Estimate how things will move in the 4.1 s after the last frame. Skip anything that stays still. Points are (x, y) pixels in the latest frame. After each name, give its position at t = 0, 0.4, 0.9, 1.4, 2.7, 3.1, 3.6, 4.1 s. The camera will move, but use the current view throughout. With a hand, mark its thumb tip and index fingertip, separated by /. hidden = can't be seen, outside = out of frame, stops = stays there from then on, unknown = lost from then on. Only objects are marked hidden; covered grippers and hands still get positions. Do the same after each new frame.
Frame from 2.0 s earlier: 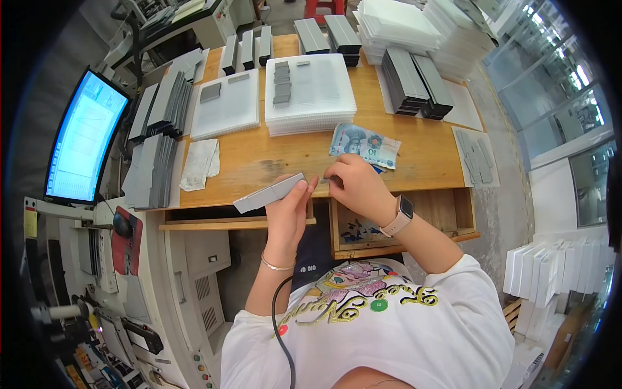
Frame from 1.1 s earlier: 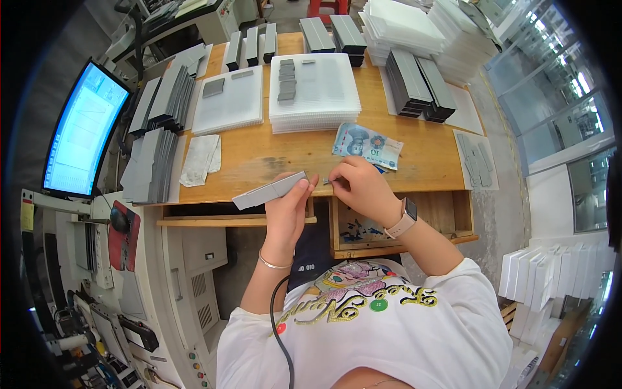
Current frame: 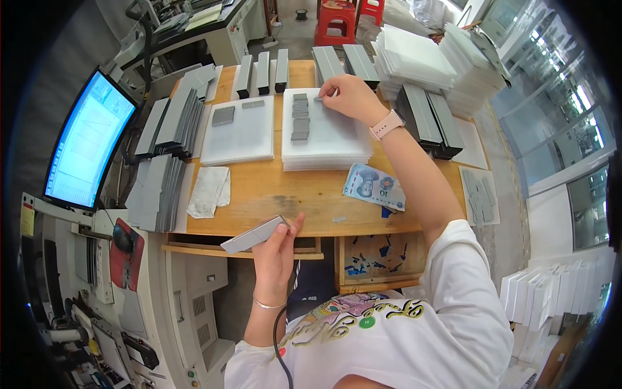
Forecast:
stack of long gray strips: (254, 234) (259, 233) (265, 239) (274, 235) (256, 214) (282, 217) (294, 225) (330, 225)
left hand: (284, 224)/(282, 222) (290, 224)/(289, 220) (296, 229)/(294, 226) (305, 225)/(299, 221) (289, 202)/(282, 197) (311, 207)/(308, 198) (330, 212)/(322, 202) (347, 239)/(340, 208)
right hand: (328, 98)/(325, 95) (340, 148)/(335, 144) (351, 218)/(353, 217) (349, 218)/(352, 214) (328, 96)/(331, 94) (330, 226)/(327, 194) (338, 227)/(340, 205) (343, 247)/(336, 217)

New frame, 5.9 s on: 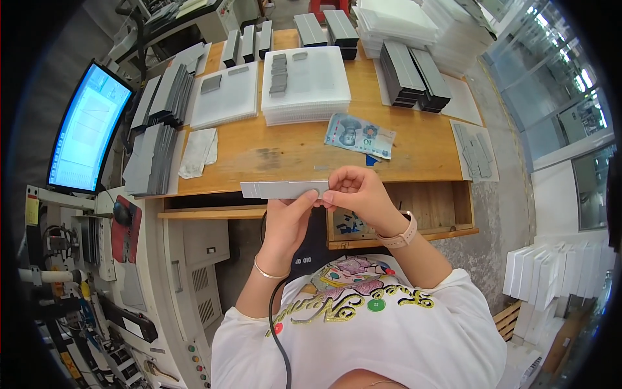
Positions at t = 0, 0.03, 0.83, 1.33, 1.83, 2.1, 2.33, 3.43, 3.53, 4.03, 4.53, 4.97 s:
stack of long gray strips: (284, 190) (285, 190) (289, 196) (292, 189) (293, 195) (295, 196) (291, 193) (260, 182) (255, 181) (249, 176) (251, 174) (255, 171)
small gray piece: hidden hidden hidden hidden hidden hidden (333, 185) (309, 64) (305, 60) stops
left hand: (315, 192)/(311, 180) (315, 192)/(311, 179) (322, 190)/(319, 180) (318, 191)/(312, 178) (321, 188)/(320, 182) (324, 189)/(324, 181) (323, 190)/(322, 178) (285, 178)/(281, 170) (279, 177)/(274, 168) (270, 169)/(264, 161) (274, 167)/(270, 159) (278, 166)/(275, 157)
right hand: (326, 195)/(328, 189) (328, 194)/(329, 188) (333, 189)/(334, 180) (335, 192)/(333, 183) (336, 188)/(332, 180) (336, 192)/(333, 180) (334, 194)/(334, 181) (314, 73)/(316, 62) (311, 66)/(311, 57) (305, 64)/(307, 60) (303, 62)/(309, 56) (309, 60)/(308, 52)

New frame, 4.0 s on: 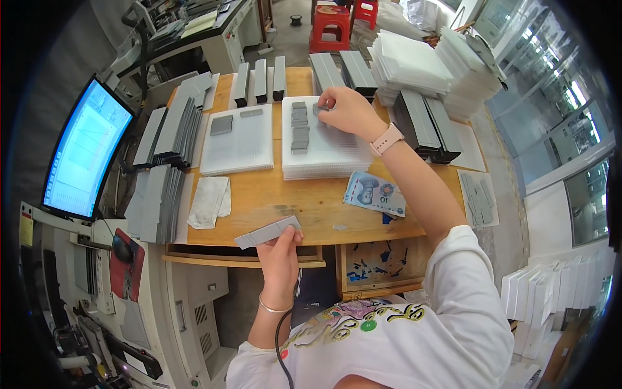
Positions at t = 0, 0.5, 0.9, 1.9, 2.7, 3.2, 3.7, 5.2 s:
stack of long gray strips: (267, 232) (270, 231) (274, 229) (288, 237) (294, 238) (289, 236) (292, 243) (296, 236)
left hand: (289, 226)/(283, 218) (294, 225)/(290, 217) (299, 224)/(294, 214) (315, 233)/(306, 222) (318, 238)/(312, 226) (316, 236)/(307, 224) (320, 236)/(315, 231) (324, 240)/(316, 226)
right hand: (324, 113)/(325, 107) (321, 110)/(327, 102) (328, 109)/(327, 100) (327, 235)/(326, 224) (329, 241)/(328, 234) (334, 237)/(331, 230) (333, 238)/(332, 231) (329, 239)/(330, 231)

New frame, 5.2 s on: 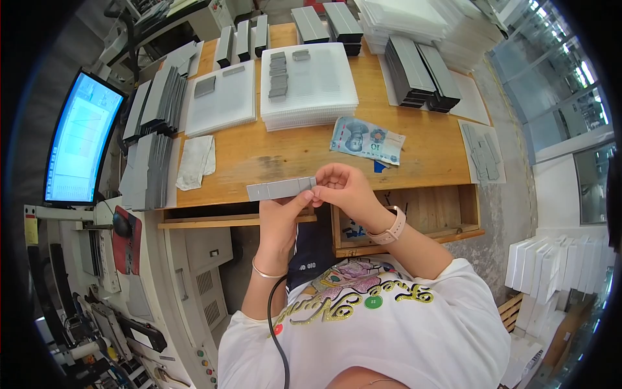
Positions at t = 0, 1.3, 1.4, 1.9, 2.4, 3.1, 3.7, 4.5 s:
stack of long gray strips: (280, 189) (282, 190) (278, 188) (267, 185) (262, 182) (266, 188) (270, 194) (278, 161)
small gray piece: (313, 182) (315, 184) (314, 184) (313, 59) (304, 58) stops
left hand: (309, 192)/(302, 177) (305, 188)/(295, 171) (301, 186)/(293, 169) (289, 182)/(276, 164) (282, 178)/(271, 162) (289, 179)/(276, 163) (291, 186)/(281, 170) (287, 165)/(280, 170)
right hand: (315, 190)/(316, 182) (317, 190)/(315, 184) (316, 189)/(313, 182) (317, 67)/(315, 59) (310, 60)/(309, 51) (308, 195)/(300, 176) (310, 195)/(302, 178) (293, 175)/(284, 152)

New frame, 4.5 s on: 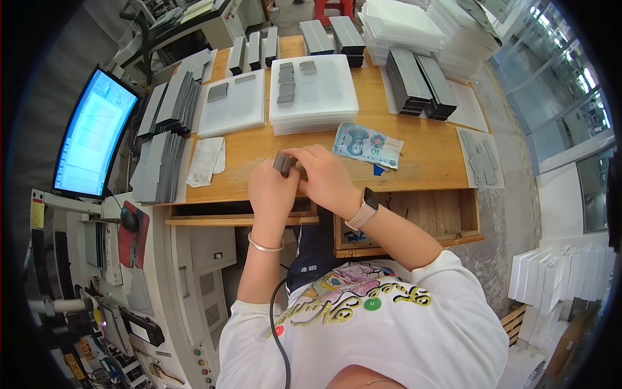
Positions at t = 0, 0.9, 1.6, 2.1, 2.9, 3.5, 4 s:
stack of long gray strips: (284, 163) (287, 163) (263, 171) (275, 182) (281, 184) stops
left hand: (292, 167)/(285, 172) (294, 170)/(285, 174) (279, 165)/(271, 156) (293, 179)/(288, 171) (299, 185)/(295, 171) (305, 187)/(301, 181) (305, 188)/(303, 183)

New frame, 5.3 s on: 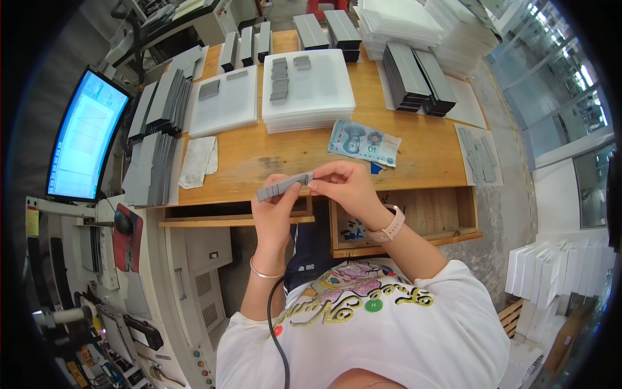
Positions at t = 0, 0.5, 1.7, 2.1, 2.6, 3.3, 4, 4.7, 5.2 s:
stack of long gray strips: (283, 187) (285, 187) (285, 192) (284, 192) (284, 189) (272, 184) (290, 184) (259, 182) (254, 178)
small gray piece: hidden hidden hidden (308, 185) (307, 185) (305, 172) (303, 171) (312, 73) (307, 70)
left hand: (297, 184)/(296, 180) (301, 188)/(300, 180) (302, 189)/(299, 183) (303, 192)/(300, 183) (296, 189)/(294, 184) (286, 181)/(279, 174) (306, 183)/(299, 174) (274, 177)/(267, 170) (267, 173)/(260, 167)
right hand: (314, 184)/(312, 176) (315, 186)/(312, 177) (313, 190)/(310, 182) (314, 191)/(310, 178) (308, 191)/(305, 181) (312, 176)/(311, 166) (306, 180)/(309, 166) (316, 83)/(315, 74) (313, 77)/(310, 66)

